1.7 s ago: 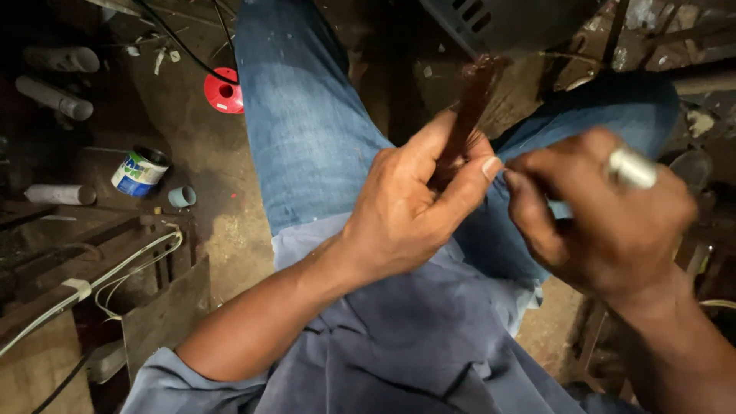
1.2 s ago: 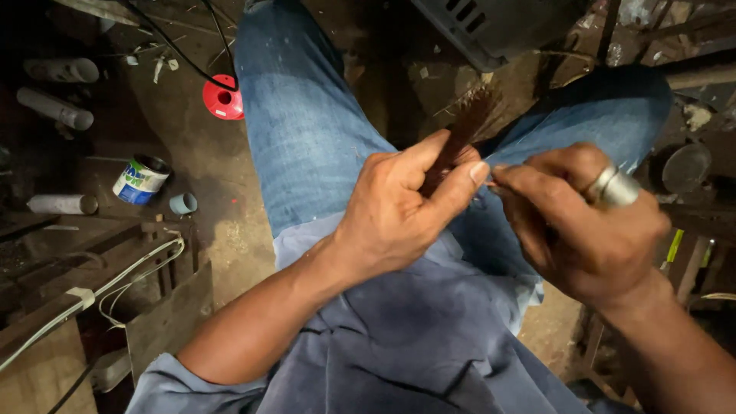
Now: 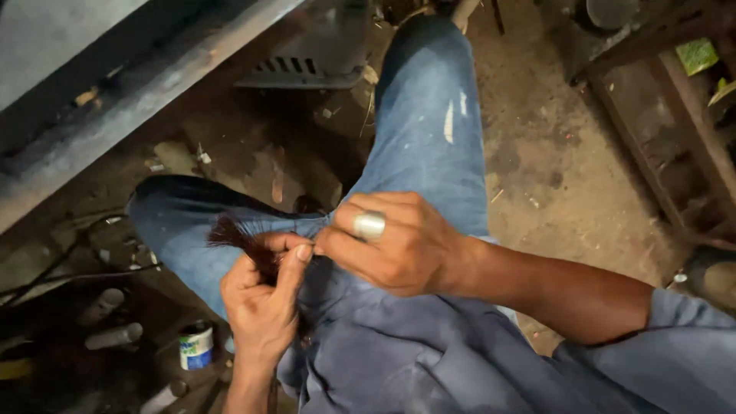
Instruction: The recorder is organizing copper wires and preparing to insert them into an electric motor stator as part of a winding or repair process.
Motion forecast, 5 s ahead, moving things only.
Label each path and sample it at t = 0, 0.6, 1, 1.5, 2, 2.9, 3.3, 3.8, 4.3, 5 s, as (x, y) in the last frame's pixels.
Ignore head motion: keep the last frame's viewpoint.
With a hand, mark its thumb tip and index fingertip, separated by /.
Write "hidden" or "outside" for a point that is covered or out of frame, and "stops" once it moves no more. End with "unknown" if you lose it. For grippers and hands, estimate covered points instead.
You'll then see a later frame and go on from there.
bundle of copper wires: (265, 262) (280, 253) (283, 248) (300, 230) (279, 217) (200, 236) (153, 298) (141, 309) (162, 270) (165, 268)
left hand: (304, 253)/(300, 246) (318, 244)/(317, 238) (324, 237)/(321, 235) (342, 228)/(344, 227) (315, 221)/(317, 219) (240, 214)/(247, 219) (174, 278)/(139, 266) (145, 314)/(146, 281) (167, 271)/(183, 256) (179, 266)/(165, 252)
right hand: (323, 243)/(323, 240) (355, 237)/(363, 250) (365, 232)/(383, 243) (391, 224)/(402, 222) (396, 226)/(397, 213) (259, 207)/(255, 209) (171, 195)/(191, 199) (155, 185)/(196, 201) (175, 212)/(165, 208) (173, 220)/(176, 216)

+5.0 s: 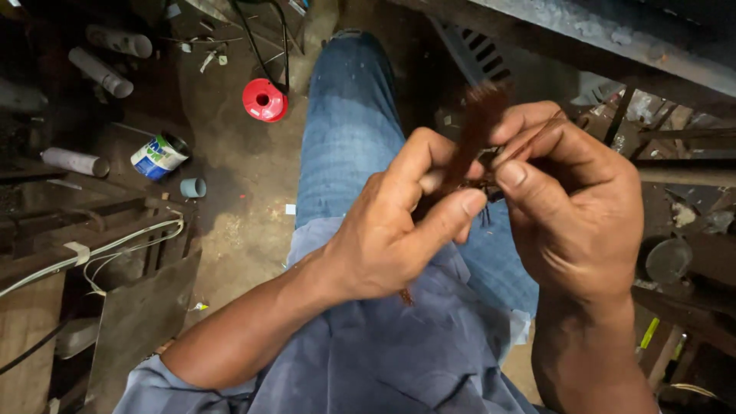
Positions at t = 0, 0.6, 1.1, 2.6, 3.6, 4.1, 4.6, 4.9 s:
bundle of copper wires: (449, 184) (441, 171) (431, 167) (431, 173) (439, 180) (434, 179) (443, 184) (441, 179)
left hand: (471, 204)/(466, 177) (460, 183)/(462, 179) (456, 175)/(453, 171) (453, 189)/(460, 176) (461, 195)/(461, 189) (458, 191)/(460, 179) (470, 200)/(468, 194) (466, 197)/(467, 183)
right hand: (507, 171)/(506, 171) (496, 168)/(502, 163) (490, 163)/(509, 150) (521, 159)/(534, 142) (507, 169)/(525, 150) (515, 173)/(547, 156) (522, 169)/(535, 161) (521, 169)/(534, 157)

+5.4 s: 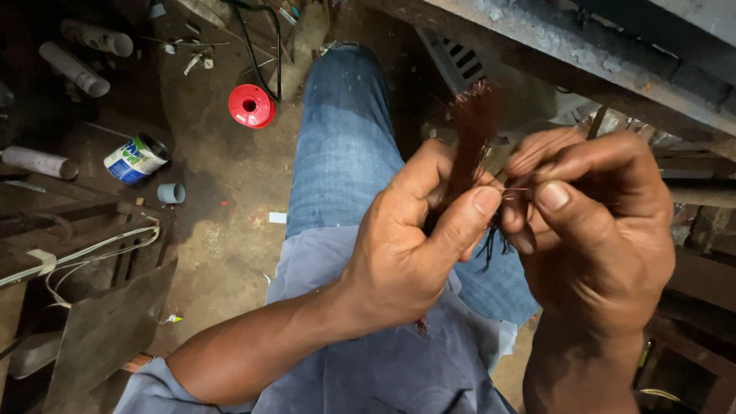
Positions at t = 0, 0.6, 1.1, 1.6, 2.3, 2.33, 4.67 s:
bundle of copper wires: (458, 187) (467, 193) (468, 192) (456, 191) (456, 192) (456, 190) (471, 224)
left hand: (486, 205)/(486, 192) (494, 210)/(485, 203) (494, 212)/(490, 205) (494, 210)/(497, 192) (489, 201)/(495, 190) (489, 200)/(495, 189) (493, 248)/(493, 242)
right hand: (554, 189)/(560, 175) (538, 180)/(554, 171) (549, 185)/(542, 151) (526, 192)/(547, 178) (545, 198)/(579, 180) (546, 198)/(590, 178) (519, 258)/(514, 259)

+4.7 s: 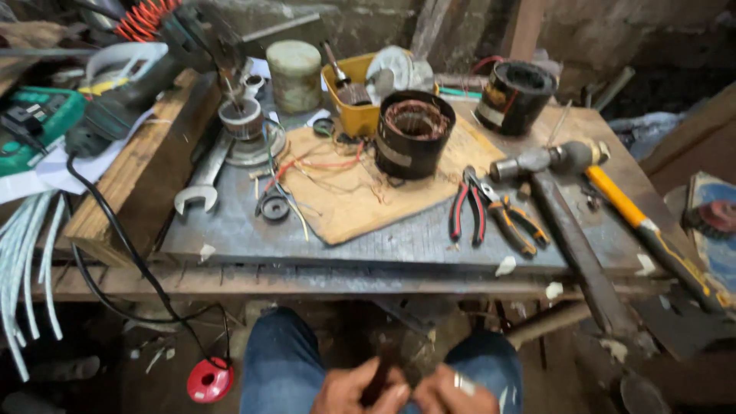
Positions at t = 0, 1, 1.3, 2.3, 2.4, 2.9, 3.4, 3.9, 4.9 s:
bundle of copper wires: (375, 385) (361, 124) (356, 118) (360, 118) (357, 118) (362, 123) (358, 124) (360, 128) (372, 134)
left hand: (397, 395)/(396, 390) (390, 120)/(388, 123) (385, 111)/(384, 114) (387, 119)/(390, 114) (384, 118)/(387, 114) (390, 126)/(393, 124) (389, 124)/(390, 122) (389, 130)/(390, 129) (392, 130)/(387, 130)
right hand: (432, 390)/(429, 393) (397, 126)/(402, 117) (399, 107)/(401, 116) (418, 108)/(412, 132) (399, 126)/(409, 106) (410, 127)/(408, 131) (437, 110)/(430, 117) (416, 131)/(414, 128) (427, 121)/(426, 144)

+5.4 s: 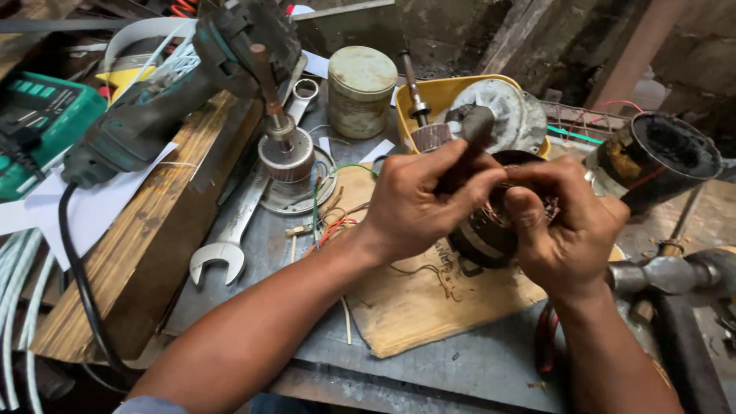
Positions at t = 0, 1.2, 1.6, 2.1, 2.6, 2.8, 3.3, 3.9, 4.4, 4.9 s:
bundle of copper wires: (453, 178) (425, 152) (392, 114) (415, 145) (424, 153) (420, 155) (422, 157) (424, 161) (439, 168) (442, 167)
left hand: (490, 181)/(491, 170) (474, 156)/(473, 151) (430, 100)/(437, 104) (460, 139)/(458, 140) (471, 149)/(470, 146) (468, 150)/(467, 146) (471, 152)/(467, 151) (469, 153)/(467, 151) (480, 163)/(483, 157) (485, 169)/(484, 167)
right hand: (511, 185)/(515, 179) (460, 215)/(510, 160) (499, 184)/(520, 143) (511, 147)/(511, 142) (492, 160)/(528, 132) (473, 185)/(566, 121) (475, 197)/(485, 190) (478, 182)/(526, 131) (480, 174)/(521, 131) (495, 169)/(501, 163)

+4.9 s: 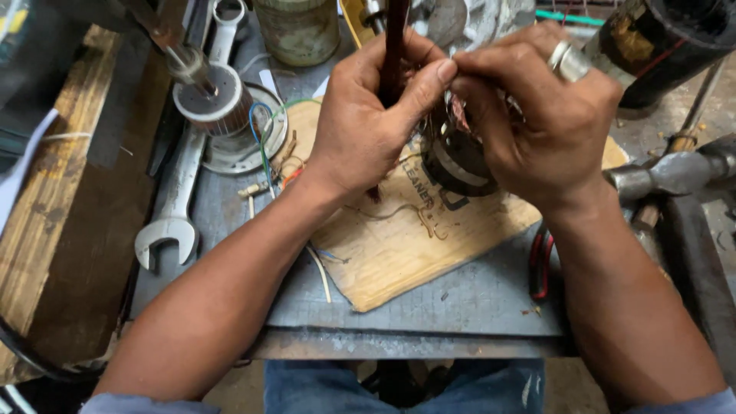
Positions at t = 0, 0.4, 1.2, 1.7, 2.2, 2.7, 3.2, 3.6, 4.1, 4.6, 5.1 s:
bundle of copper wires: (391, 85) (391, 96) (374, 192) (392, 86) (389, 77) (377, 69) (369, 72) (392, 57) (375, 66) (394, 61) (418, 79)
left hand: (445, 79)/(444, 76) (441, 86)/(442, 84) (426, 108)/(418, 124) (444, 77)/(445, 75) (438, 73)/(438, 76) (429, 69)/(433, 62) (415, 59)/(418, 59) (411, 68)/(424, 45) (400, 49)/(406, 43) (413, 62)/(416, 59) (443, 86)/(455, 72)

